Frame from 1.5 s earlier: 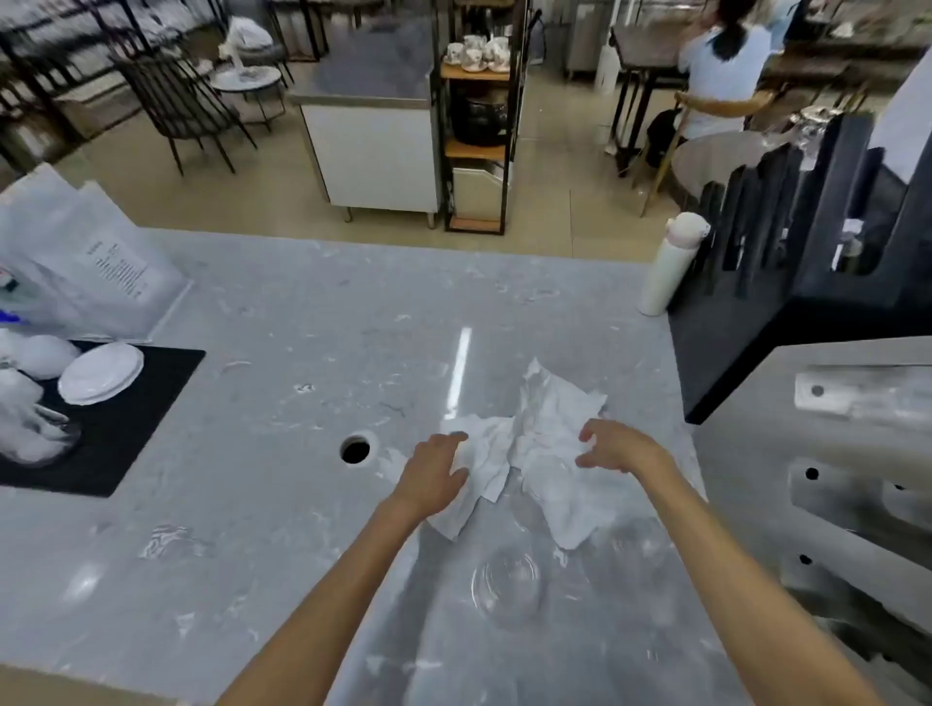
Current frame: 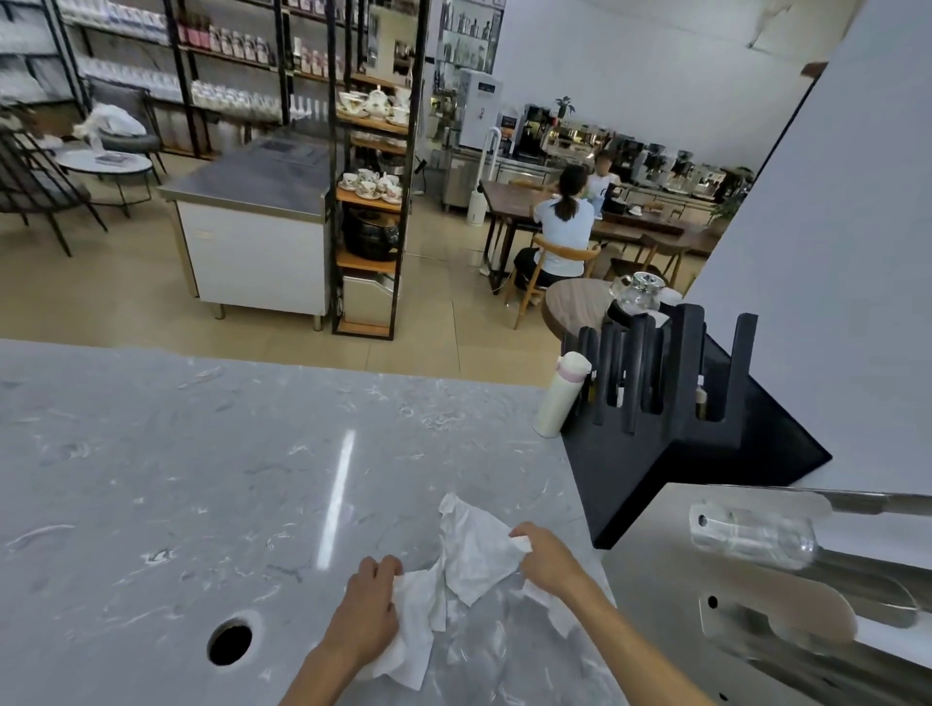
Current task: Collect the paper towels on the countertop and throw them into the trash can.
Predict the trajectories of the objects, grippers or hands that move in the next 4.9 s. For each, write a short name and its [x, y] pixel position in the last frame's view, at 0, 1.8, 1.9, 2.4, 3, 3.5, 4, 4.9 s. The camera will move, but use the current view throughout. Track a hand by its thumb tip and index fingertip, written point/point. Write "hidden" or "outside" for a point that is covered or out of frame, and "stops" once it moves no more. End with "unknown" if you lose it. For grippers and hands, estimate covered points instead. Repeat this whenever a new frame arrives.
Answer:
white paper towel: [412, 623] [623, 700] outside outside outside outside outside hidden
white paper towel: [484, 553] outside outside outside hidden outside outside outside
left hand: [381, 595]/[400, 574] [608, 661]/[627, 648] outside outside outside outside outside outside
right hand: [528, 558]/[515, 543] outside outside outside unknown

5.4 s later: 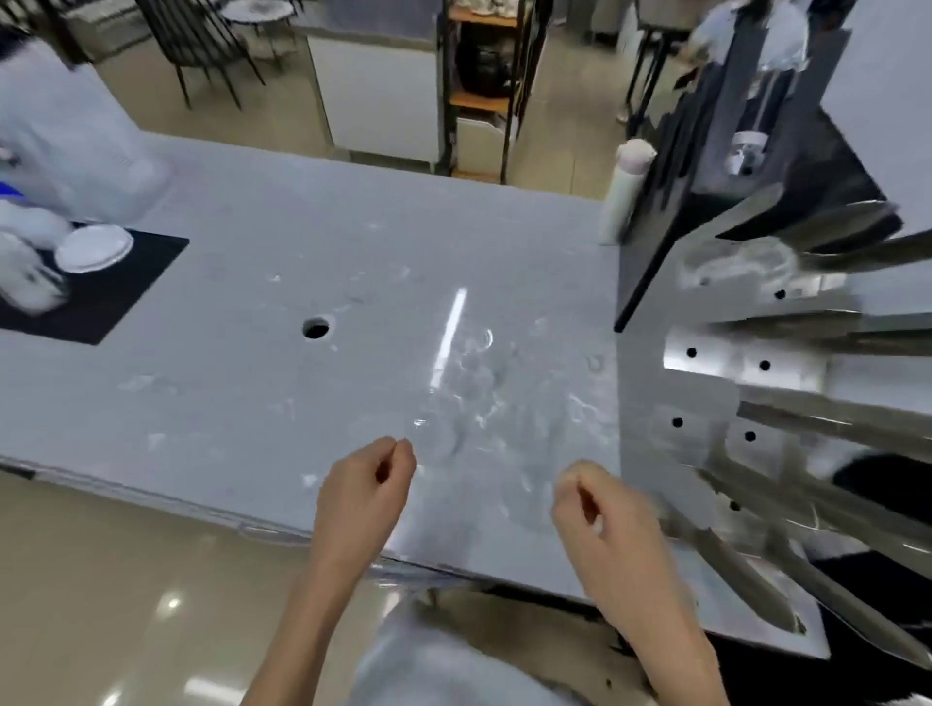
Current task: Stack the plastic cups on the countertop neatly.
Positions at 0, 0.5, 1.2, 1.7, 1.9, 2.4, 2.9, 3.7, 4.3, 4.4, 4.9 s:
clear plastic cup: [433, 434] [433, 434] [388, 408] [395, 384] [393, 384] [421, 382] [423, 356] [419, 371] [440, 379] [442, 377] [438, 372]
clear plastic cup: [473, 371] [473, 371] [473, 371] [473, 371] [467, 360] [423, 324] [425, 345] [419, 367] [441, 375] stops
clear plastic cup: [533, 425] hidden hidden hidden hidden hidden hidden [538, 418] [445, 308] [443, 317] [437, 349]
left hand: [406, 447]/[383, 487] [440, 442]/[421, 371] [370, 414]/[368, 391] [394, 390]/[367, 332] [390, 397]/[361, 340] [442, 377]/[399, 324] [437, 356]/[389, 299] [425, 384]/[381, 320] [458, 376]/[419, 318] [458, 376]/[415, 323] [447, 376]/[405, 311]
right hand: [561, 493]/[574, 529] [436, 442]/[444, 392] [379, 385]/[393, 325] [430, 355]/[437, 316] [455, 360]/[457, 323] [418, 345]/[438, 329] [401, 339]/[425, 285] [514, 424]/[523, 375] [432, 339]/[470, 292] [426, 348]/[477, 297] [450, 360]/[469, 316]

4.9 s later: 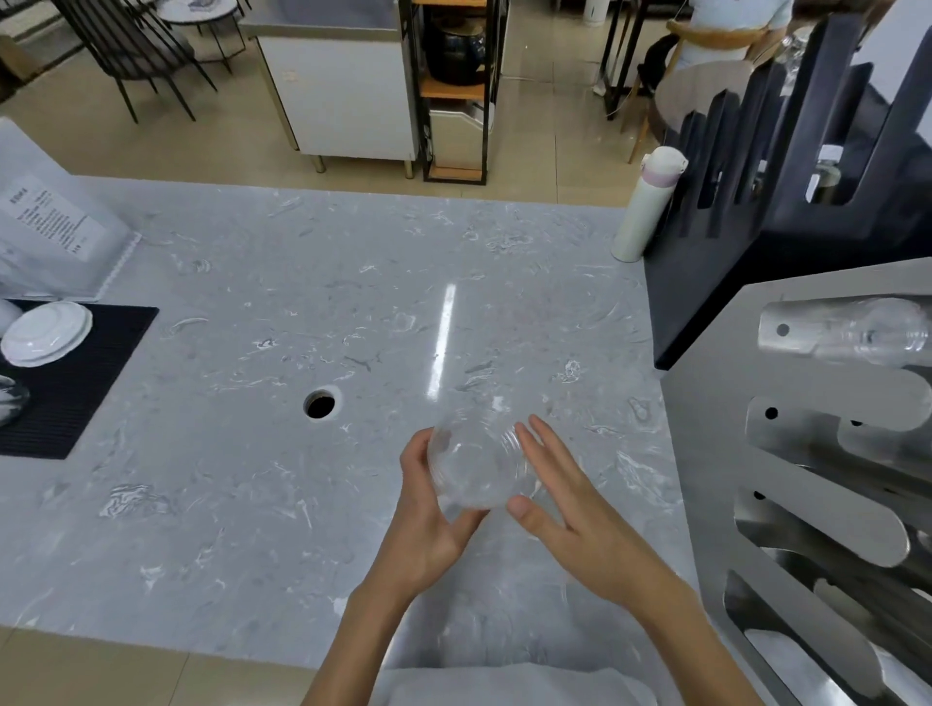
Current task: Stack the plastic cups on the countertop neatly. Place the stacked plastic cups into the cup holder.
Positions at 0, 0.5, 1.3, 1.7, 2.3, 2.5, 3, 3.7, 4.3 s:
clear plastic cup: [478, 469] [491, 484] [489, 470] [498, 514] [692, 552] [726, 543] outside outside [862, 335]
clear plastic cup: [478, 463] [491, 476] [490, 465] [497, 504] [682, 542] [719, 534] outside outside [857, 333]
clear plastic cup: [479, 456] [493, 469] [492, 458] [495, 492] [666, 532] [702, 524] outside outside [845, 332]
clear plastic cup: hidden [610, 547] [496, 451] [494, 484] [671, 526] [718, 517] outside outside [870, 325]
left hand: [499, 497]/[440, 424] [513, 524]/[462, 440] [524, 504]/[454, 424] [515, 503]/[470, 420] [638, 474]/[632, 418] [666, 435]/[671, 420] [803, 280]/[825, 283] [849, 314]/[875, 313] [797, 331]/[772, 314]
right hand: [509, 494]/[520, 422] [596, 533]/[624, 498] [495, 508]/[555, 401] [519, 530]/[553, 425] [674, 598]/[713, 524] [698, 618]/[744, 525] outside outside [867, 369]/[912, 285]

